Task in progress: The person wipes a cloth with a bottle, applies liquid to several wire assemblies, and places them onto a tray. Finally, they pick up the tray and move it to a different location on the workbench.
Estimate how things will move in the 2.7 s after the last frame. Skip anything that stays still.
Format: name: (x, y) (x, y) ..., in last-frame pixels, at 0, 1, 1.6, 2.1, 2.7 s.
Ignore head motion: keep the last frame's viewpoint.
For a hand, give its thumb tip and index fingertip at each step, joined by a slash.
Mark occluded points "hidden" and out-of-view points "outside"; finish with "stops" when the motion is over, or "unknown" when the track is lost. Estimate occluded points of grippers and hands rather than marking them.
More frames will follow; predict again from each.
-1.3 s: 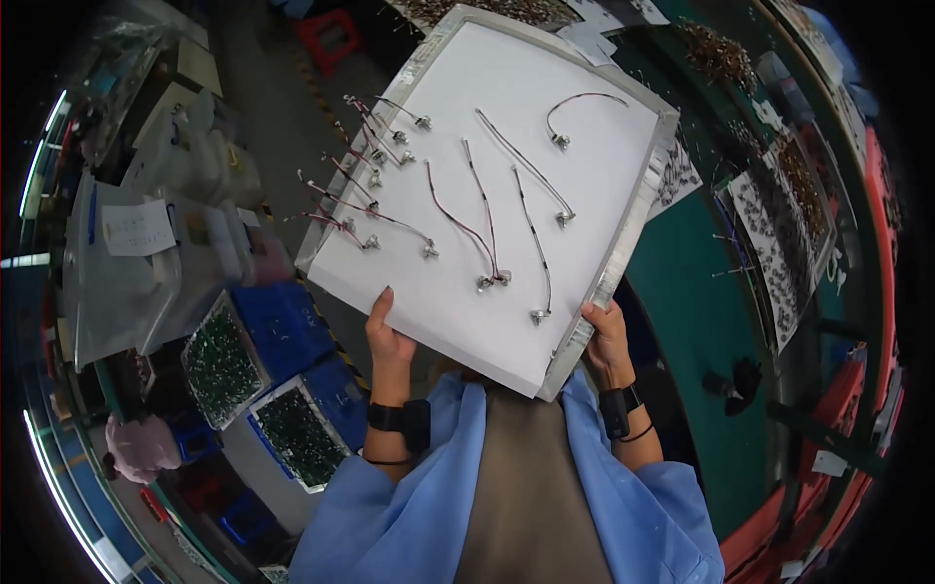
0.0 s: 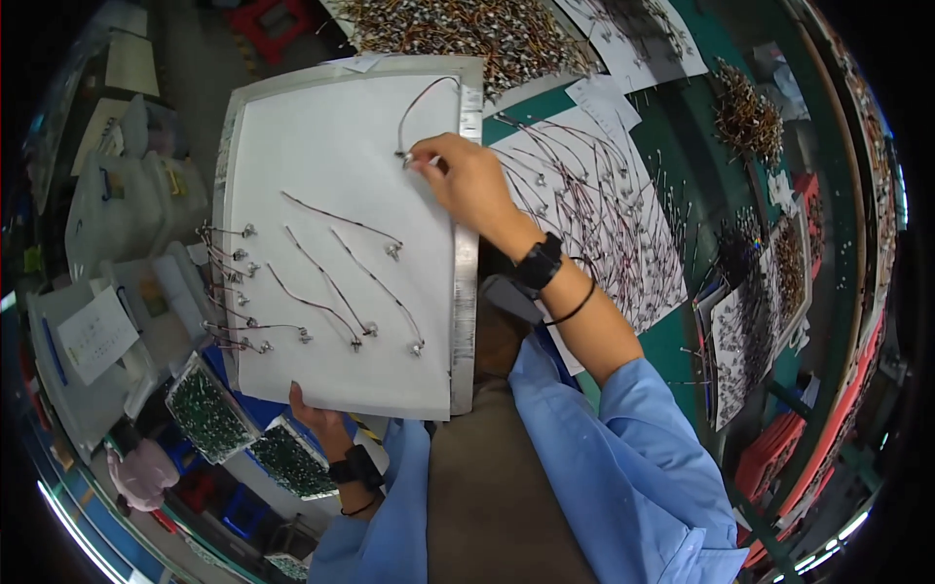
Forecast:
metal tray lined with white paper: (348, 241) (333, 222) (346, 242) (344, 253) (345, 239)
curved red and black wire assembly: (411, 117) (591, 121) (566, 133) (566, 133) hidden
long thin wire assembly with metal end: (346, 222) (324, 217) (345, 202) (326, 212) (606, 113)
left hand: (292, 383)/(298, 363) (281, 373)/(287, 352) (274, 376)/(281, 356) stops
right hand: (429, 164)/(427, 150) (580, 138)/(585, 133) (527, 183)/(536, 162) (365, 238)/(380, 221) (608, 140)/(614, 146)

